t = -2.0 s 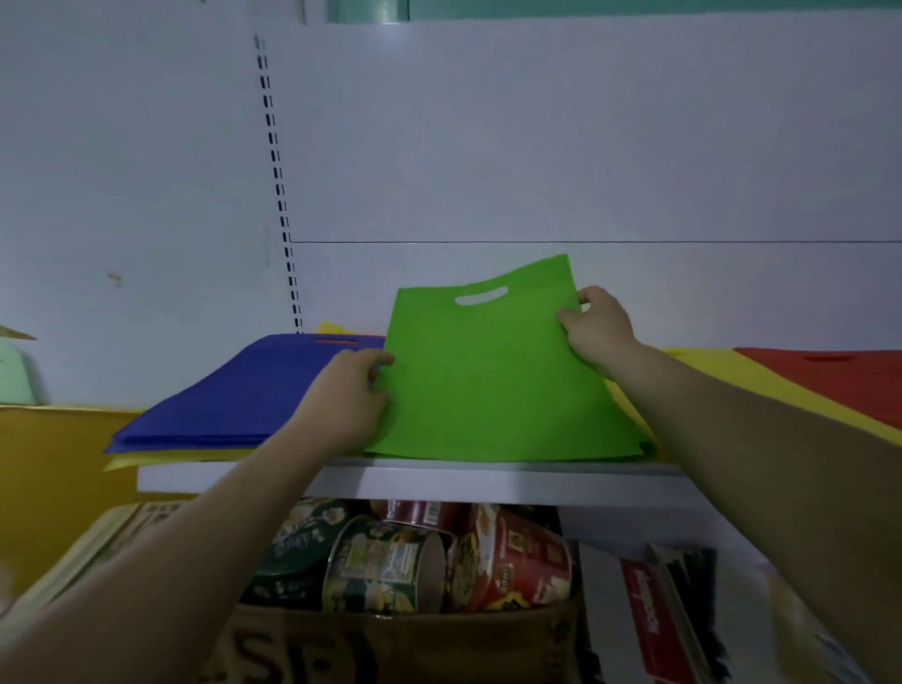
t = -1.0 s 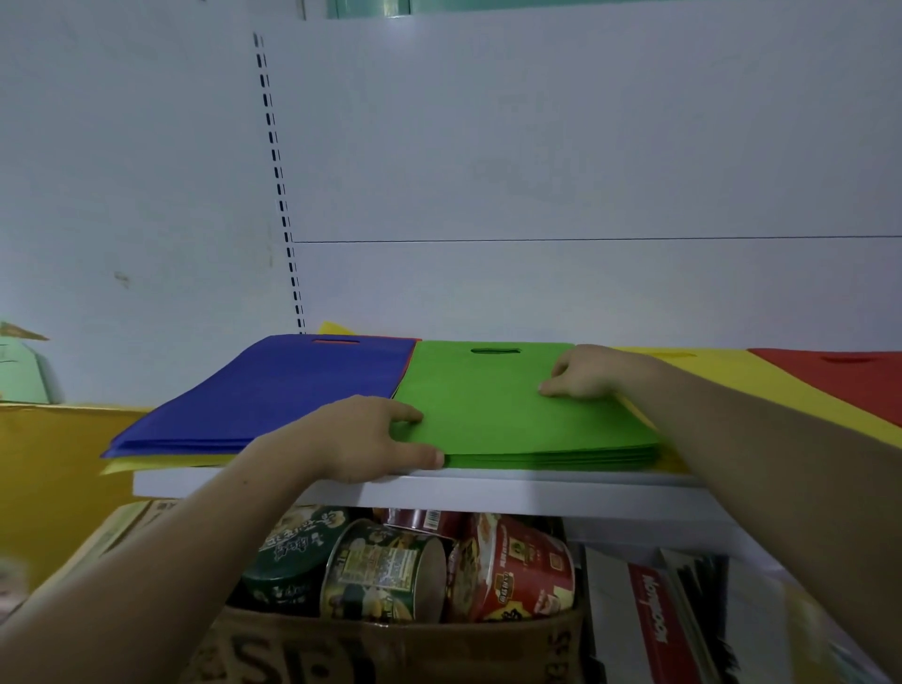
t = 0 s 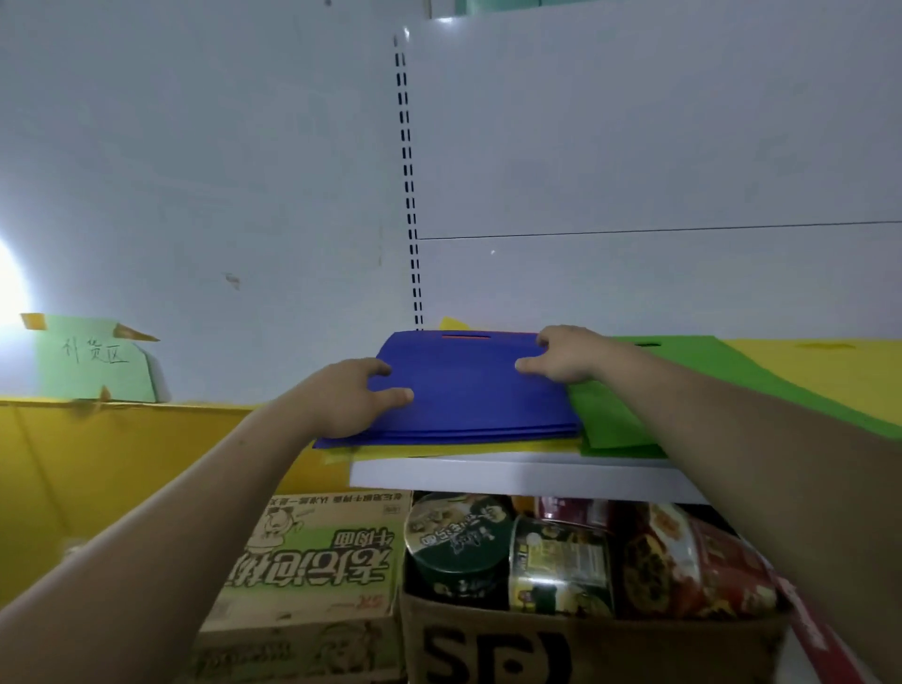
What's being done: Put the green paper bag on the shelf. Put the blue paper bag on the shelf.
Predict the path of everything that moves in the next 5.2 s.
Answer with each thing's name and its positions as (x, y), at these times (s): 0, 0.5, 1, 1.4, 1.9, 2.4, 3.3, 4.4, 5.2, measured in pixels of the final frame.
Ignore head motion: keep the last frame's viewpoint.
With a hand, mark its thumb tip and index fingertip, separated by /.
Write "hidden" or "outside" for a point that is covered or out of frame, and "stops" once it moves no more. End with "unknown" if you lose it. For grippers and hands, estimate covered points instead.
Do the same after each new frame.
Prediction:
blue bag: (462, 381) (445, 382) (450, 391) (450, 391) (453, 394) (444, 351) (628, 462) hidden outside
left hand: (411, 385)/(390, 363) (387, 392)/(370, 380) (375, 402)/(370, 390) (368, 392)/(346, 391) (361, 390)/(355, 372) (328, 354)/(332, 328) (443, 452)/(448, 411) outside outside
right hand: (515, 360)/(541, 344) (499, 370)/(538, 379) (502, 358)/(539, 365) (501, 362)/(535, 363) (536, 363)/(547, 361) (540, 284)/(540, 295) (881, 449)/(890, 411) unknown

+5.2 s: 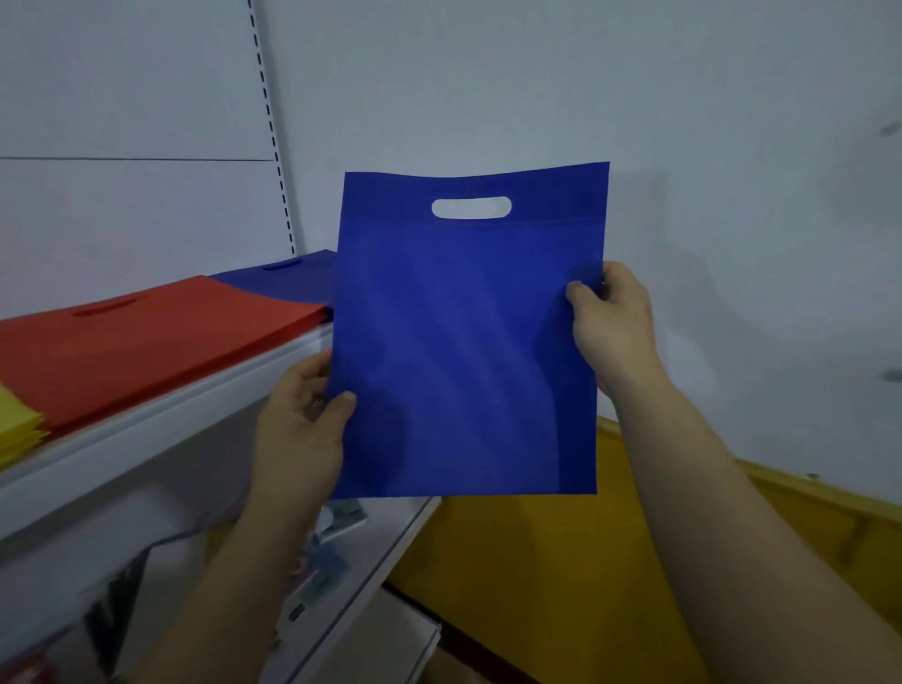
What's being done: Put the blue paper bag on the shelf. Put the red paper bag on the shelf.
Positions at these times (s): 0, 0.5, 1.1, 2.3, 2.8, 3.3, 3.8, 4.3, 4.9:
blue bag: (468, 336) (416, 281) (333, 265) (315, 305) (273, 296) stops
left hand: (347, 391)/(343, 351) (360, 319)/(349, 290) (320, 278)/(278, 249) (373, 305)/(321, 293) (248, 310)/(175, 287) unknown
right hand: (578, 281)/(569, 275) (510, 220)/(502, 218) (391, 191)/(386, 190) (339, 268)/(346, 268) (227, 266)/(227, 254) outside unknown

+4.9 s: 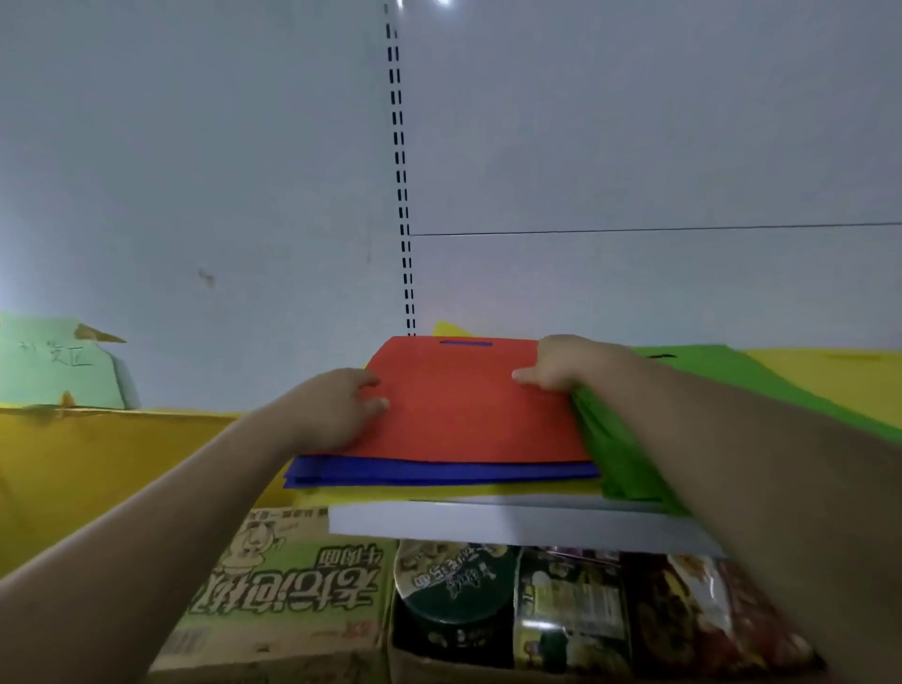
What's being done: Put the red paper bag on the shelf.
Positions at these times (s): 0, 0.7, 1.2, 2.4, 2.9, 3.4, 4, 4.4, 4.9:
red bag: (458, 399) (458, 401) (453, 404) (436, 377) (427, 313) (563, 298) outside hidden outside
left hand: (387, 396)/(378, 373) (389, 408)/(362, 406) (360, 400)/(344, 399) (321, 381)/(330, 370) (300, 340)/(296, 323) (409, 327)/(402, 307) outside outside outside
right hand: (510, 368)/(541, 369) (512, 374)/(542, 365) (502, 367)/(544, 360) (519, 335)/(517, 333) (532, 273)/(532, 270) (722, 242)/(726, 234) unknown

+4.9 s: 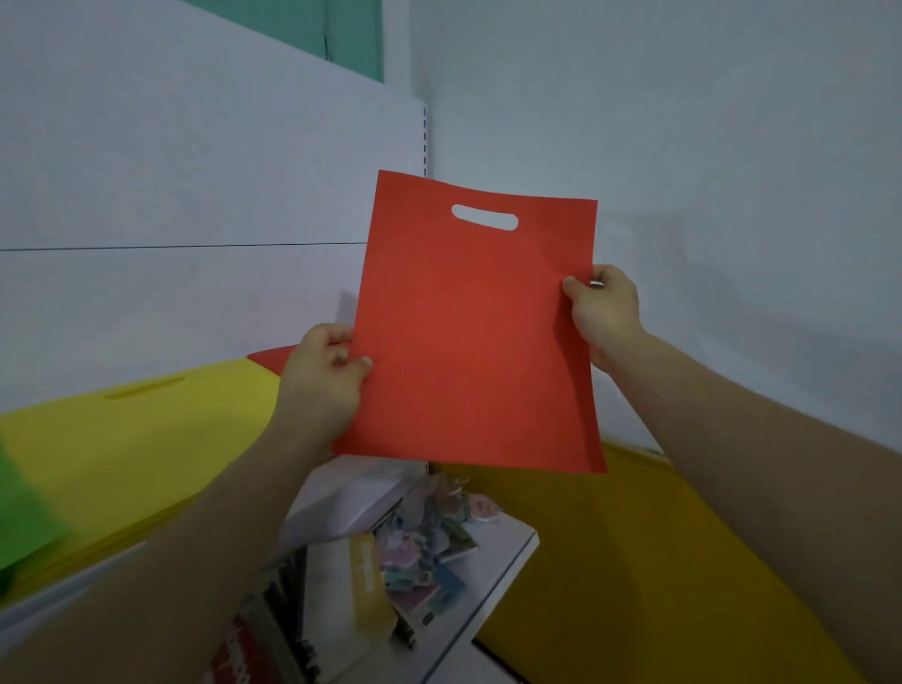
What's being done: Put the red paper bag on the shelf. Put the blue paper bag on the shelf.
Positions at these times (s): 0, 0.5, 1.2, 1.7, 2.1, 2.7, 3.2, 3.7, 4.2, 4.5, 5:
red bag: (475, 327) (415, 308) (401, 354) (403, 360) (397, 362) (339, 370) stops
left hand: (365, 357)/(359, 334) (329, 335)/(323, 319) (373, 371)/(332, 368) (419, 396)/(370, 375) (407, 391)/(361, 379) (388, 381)/(339, 364) (176, 469)/(81, 421) unknown
right hand: (569, 277)/(569, 272) (457, 263)/(455, 259) (404, 305)/(407, 294) (395, 356)/(389, 351) (389, 353)/(384, 349) (365, 340)/(362, 329) (185, 366)/(188, 334) outside unknown

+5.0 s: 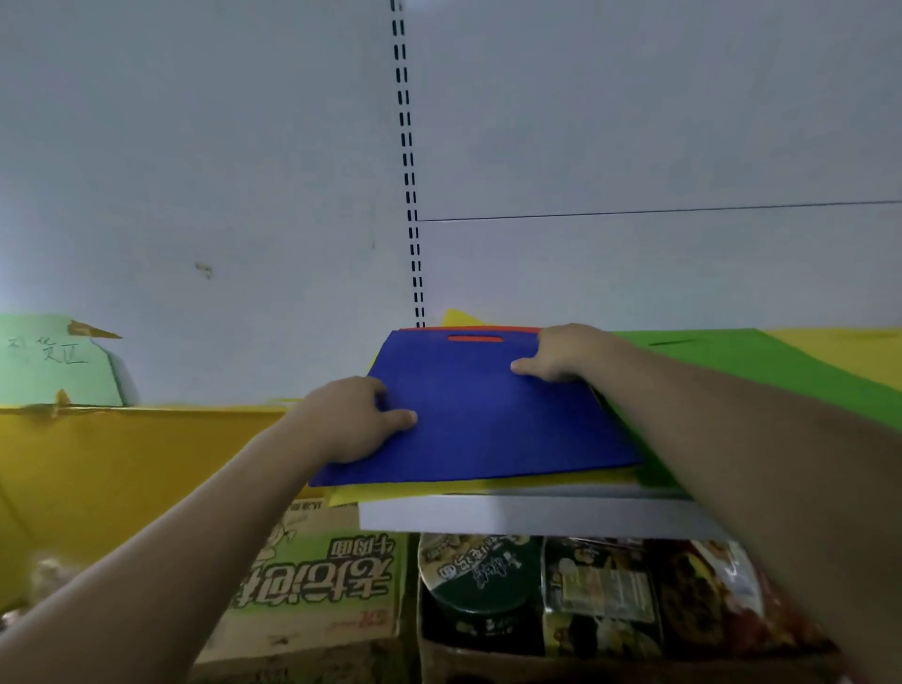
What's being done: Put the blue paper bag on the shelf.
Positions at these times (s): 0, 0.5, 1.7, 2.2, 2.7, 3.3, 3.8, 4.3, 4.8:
blue bag: (476, 403) (474, 404) (453, 349) (583, 334) outside outside outside outside outside
left hand: (415, 405)/(386, 396) (405, 405)/(370, 406) (328, 344)/(324, 302) (407, 343)/(408, 277) outside unknown
right hand: (510, 362)/(545, 351) (515, 357)/(545, 359) (535, 294)/(577, 261) (786, 264)/(778, 259) unknown

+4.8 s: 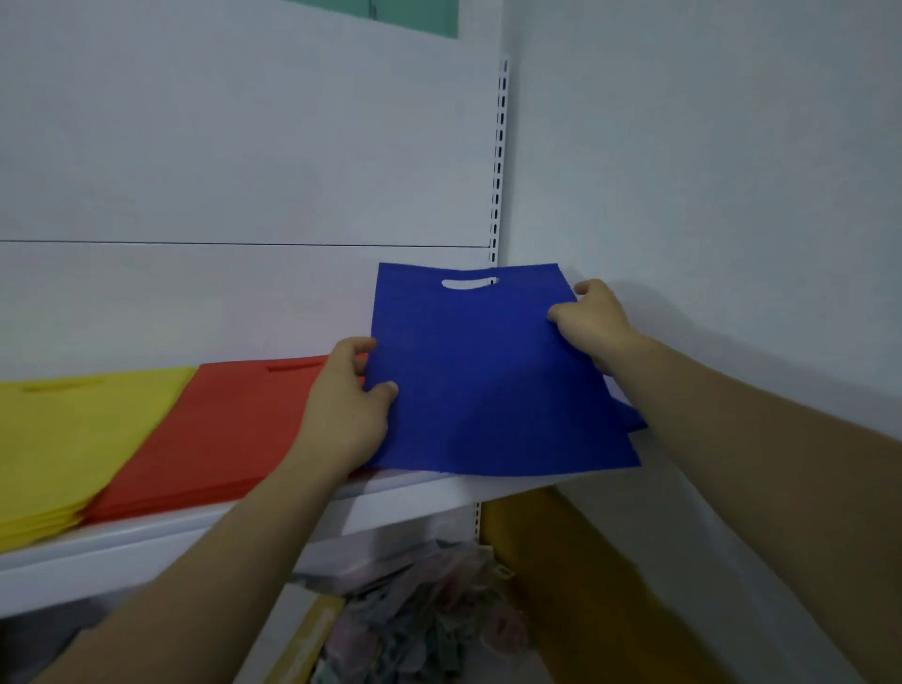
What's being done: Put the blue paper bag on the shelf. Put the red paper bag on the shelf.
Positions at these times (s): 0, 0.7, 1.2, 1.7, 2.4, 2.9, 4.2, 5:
blue bag: (489, 371) (494, 409) (489, 403) (488, 403) (450, 389) (450, 389) hidden hidden
left hand: (389, 374)/(378, 335) (495, 450)/(430, 424) (496, 450)/(468, 399) (492, 457)/(464, 405) (351, 432)/(332, 372) outside outside outside
right hand: (555, 310)/(567, 289) (514, 378)/(528, 368) (507, 378)/(527, 376) (499, 377)/(516, 369) (397, 348)/(416, 328) outside outside outside

